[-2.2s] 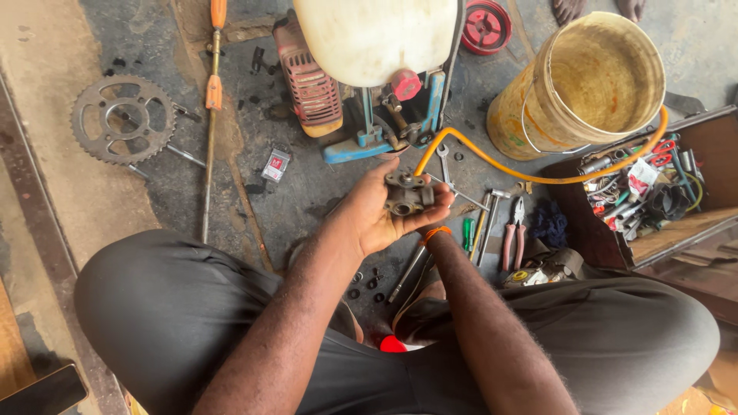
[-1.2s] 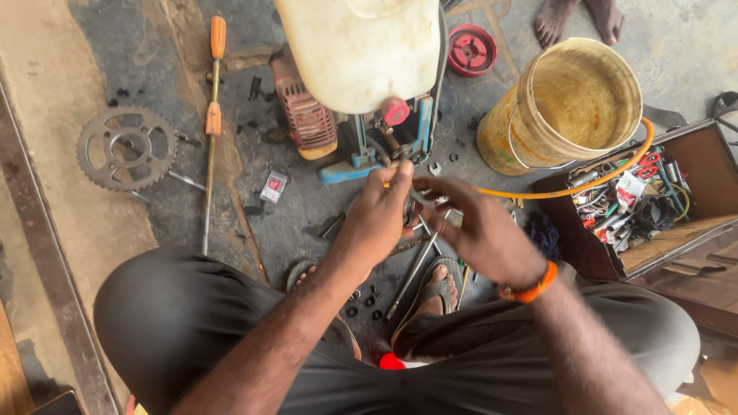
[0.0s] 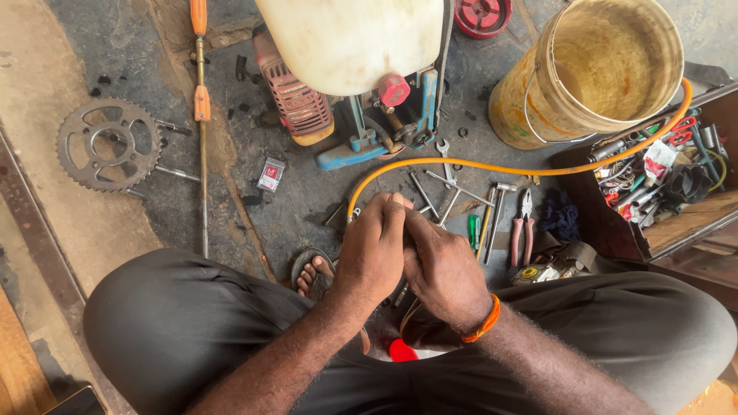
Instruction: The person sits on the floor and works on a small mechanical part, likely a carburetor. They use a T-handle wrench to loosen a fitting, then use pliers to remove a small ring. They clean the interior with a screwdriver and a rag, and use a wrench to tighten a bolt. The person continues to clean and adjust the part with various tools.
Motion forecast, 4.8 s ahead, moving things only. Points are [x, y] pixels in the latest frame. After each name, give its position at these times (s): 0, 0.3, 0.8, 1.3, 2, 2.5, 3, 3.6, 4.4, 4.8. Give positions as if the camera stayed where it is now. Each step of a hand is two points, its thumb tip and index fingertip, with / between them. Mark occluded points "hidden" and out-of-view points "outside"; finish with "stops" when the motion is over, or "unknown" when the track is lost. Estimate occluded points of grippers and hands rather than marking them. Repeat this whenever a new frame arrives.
small metal pump housing: [404, 228] [402, 229] [403, 233] [389, 230] [371, 226] [390, 205] [392, 189] [385, 186] [387, 208] [385, 206]
pink-handled pliers: [524, 224] [524, 224] [524, 224] [524, 224] [524, 224] [530, 217] [525, 210] [545, 208] [517, 203] [455, 209]
left hand: [397, 195]/[409, 207] [387, 190]/[405, 199] [397, 198]/[404, 217] [397, 199]/[398, 219] [364, 183]/[380, 199] [383, 178]/[392, 178] [376, 152]/[399, 171] [361, 150]/[404, 185] [361, 162]/[397, 202] [358, 160]/[393, 208]
right hand: [407, 248]/[399, 214] [401, 249]/[399, 202] [394, 246]/[405, 216] [388, 249]/[398, 229] [516, 243]/[526, 171] [541, 221]/[532, 217] [501, 213]/[520, 210] [546, 202]/[544, 202] [454, 233]/[464, 234] [441, 235]/[458, 206]

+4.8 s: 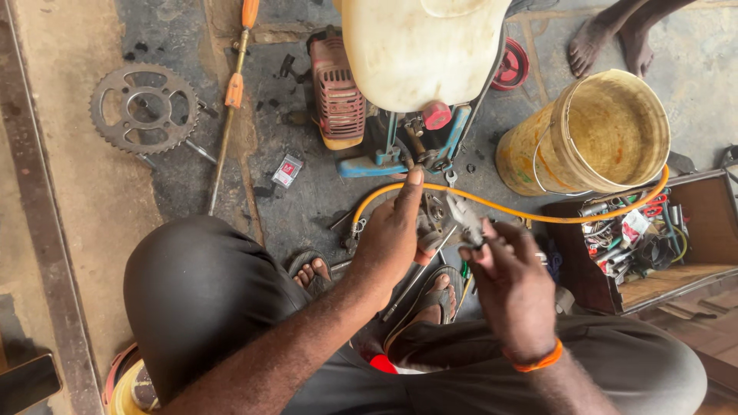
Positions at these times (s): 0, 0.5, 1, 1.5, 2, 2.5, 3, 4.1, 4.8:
small metal pump housing: [428, 219] [431, 224] [420, 230] [419, 224] [419, 222] [419, 218] [428, 228] [417, 218] [404, 217]
pink-handled pliers: [475, 236] [468, 239] [460, 247] [464, 248] [466, 242] [467, 234] [538, 205] [493, 249] [501, 254]
left hand: [414, 173]/[432, 223] [426, 178]/[441, 222] [414, 198]/[425, 228] [412, 200]/[421, 225] [410, 201]/[417, 225] [407, 178]/[424, 217] [431, 176]/[467, 223] [407, 176]/[428, 196] [396, 191]/[396, 195]
right hand: [467, 255]/[487, 232] [451, 268]/[467, 241] [444, 276]/[455, 241] [452, 276]/[463, 248] [450, 273]/[461, 247] [439, 274]/[446, 249] [484, 246]/[472, 238] [473, 261]/[481, 264] [452, 211]/[458, 208]

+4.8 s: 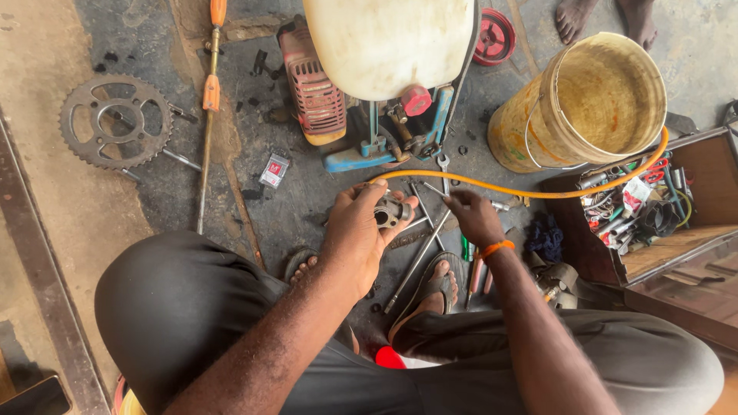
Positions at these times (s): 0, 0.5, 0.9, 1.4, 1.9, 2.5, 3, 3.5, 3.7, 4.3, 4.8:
small metal pump housing: [390, 211] [372, 201] [382, 185] [385, 179] [362, 186] [383, 204] [397, 206] [390, 215] [379, 216] [375, 214] [381, 209]
pink-handled pliers: [482, 265] [482, 265] [482, 265] [482, 265] [482, 265] [497, 245] [476, 255] [518, 175] [579, 144] [419, 292] [437, 284]
left hand: [378, 185]/[380, 189] [350, 170]/[350, 176] [377, 175]/[381, 169] [391, 185]/[378, 166] [387, 165]/[367, 171] [374, 157]/[382, 174] [367, 145]/[400, 179] [332, 141]/[417, 194] [341, 143]/[404, 199] [354, 157]/[387, 197] [374, 160]/[390, 180]
right hand: [444, 198]/[451, 193] [365, 232]/[373, 205] [396, 208]/[391, 197] [405, 200]/[400, 193] [389, 212]/[393, 204] [470, 246]/[483, 244] [464, 240]/[475, 262] [538, 174]/[528, 167] [594, 171]/[564, 170] [444, 320]/[426, 323] [445, 302]/[418, 302]

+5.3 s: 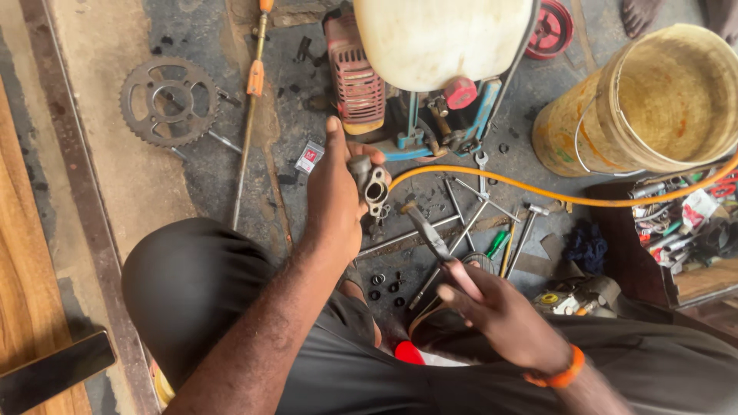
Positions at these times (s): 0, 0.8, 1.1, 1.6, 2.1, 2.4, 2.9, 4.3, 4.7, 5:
small metal pump housing: [370, 184] [372, 178] [383, 185] [403, 185] [408, 183] [415, 185] [380, 175] [401, 182] [367, 162] [346, 139]
pink-handled pliers: [450, 263] hidden hidden [555, 245] [534, 257] stops
long yellow screwdriver: [507, 247] [507, 247] [507, 247] [507, 247] [525, 239] [566, 212] [453, 285] [438, 196] [383, 184] [345, 189]
left hand: [332, 123]/[373, 159] [338, 126]/[366, 133] [361, 139]/[378, 140] [390, 140]/[398, 152] [397, 140]/[407, 151] [410, 138]/[419, 153] [372, 128]/[381, 148] [428, 163]/[420, 173] [388, 123]/[386, 137] [306, 99]/[345, 118]
right hand: [441, 294]/[443, 288] [431, 234]/[431, 238] [515, 236]/[530, 236] [512, 245]/[514, 245] [508, 242]/[518, 243] [566, 194]/[568, 205] [440, 237]/[423, 225] [418, 216]/[417, 203] [411, 193]/[417, 185] [374, 208]/[384, 204]

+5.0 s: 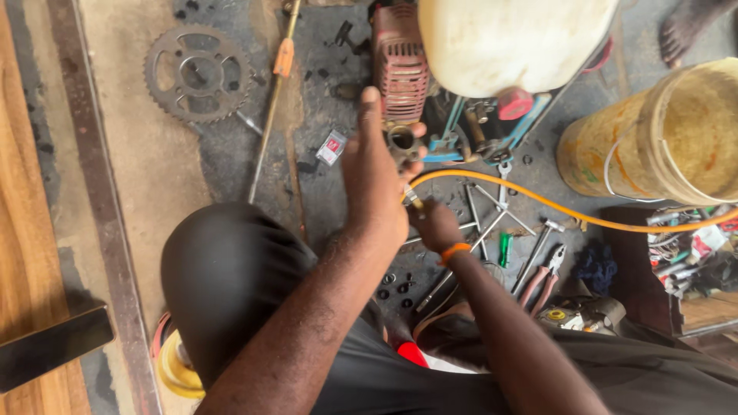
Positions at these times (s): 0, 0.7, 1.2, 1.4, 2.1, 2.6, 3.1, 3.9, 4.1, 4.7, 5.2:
small metal pump housing: [402, 144] [428, 163] [454, 187] [453, 185] [449, 195] [450, 184] [454, 207] [460, 195] stops
long yellow screwdriver: [417, 205] [505, 213] [503, 311] [506, 321] [476, 281] [479, 266] [470, 264] [494, 313] [501, 325] [459, 260] [466, 255]
left hand: [369, 98]/[401, 121] [415, 122]/[429, 133] [465, 141]/[452, 174] [483, 160]/[463, 184] [448, 144]/[450, 175] [478, 159]/[455, 182] [450, 154]/[454, 186] [474, 157]/[461, 180] [472, 157]/[462, 181] [447, 151]/[455, 185] [454, 149]/[457, 179]
right hand: [398, 210]/[408, 206] [518, 168]/[496, 157] [476, 252]/[440, 251] [471, 253]/[442, 244] [453, 252]/[458, 227] [462, 254]/[468, 231] [453, 248]/[465, 220] [472, 251]/[458, 248] [474, 249]/[452, 252] [460, 251]/[462, 238] [460, 247]/[459, 237]

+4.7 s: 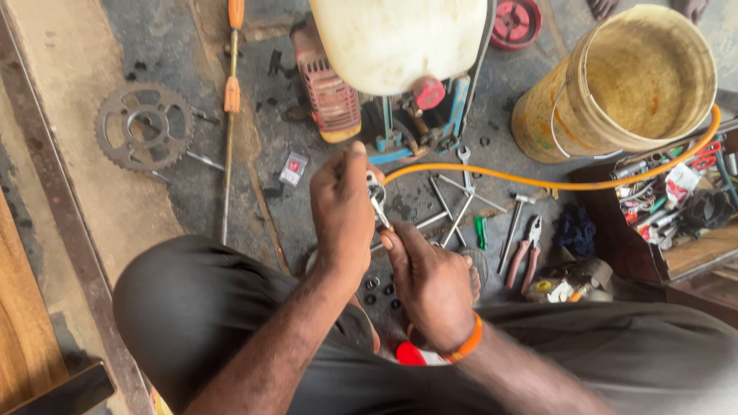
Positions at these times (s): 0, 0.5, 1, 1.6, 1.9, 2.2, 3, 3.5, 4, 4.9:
small metal pump housing: [375, 193] [374, 189] [375, 191] [374, 193] [365, 191] [371, 193] [362, 190] [364, 194] [385, 206] [385, 224]
long yellow screwdriver: [398, 248] [404, 242] [399, 228] [392, 231] [420, 215] [484, 208] [534, 264] [513, 280] [489, 309] [494, 324]
black rubber seal ring: hidden hidden [382, 199] [395, 205] [426, 177] [488, 151] [510, 122] stops
left hand: [356, 147]/[372, 177] [359, 144]/[371, 171] [357, 142]/[371, 169] [358, 143]/[374, 178] [348, 145]/[365, 174] [361, 145]/[373, 174] [347, 143]/[363, 166] [355, 148]/[368, 166] [384, 166]/[389, 183] [385, 187]/[392, 211]
right hand: [386, 238]/[392, 225] [388, 234]/[391, 225] [393, 232]/[384, 233] [398, 226]/[383, 221] [433, 193]/[415, 196] [499, 152]/[478, 158] [492, 182]/[472, 189] [466, 214]/[445, 227] [437, 234]/[417, 259] [410, 236]/[403, 264]

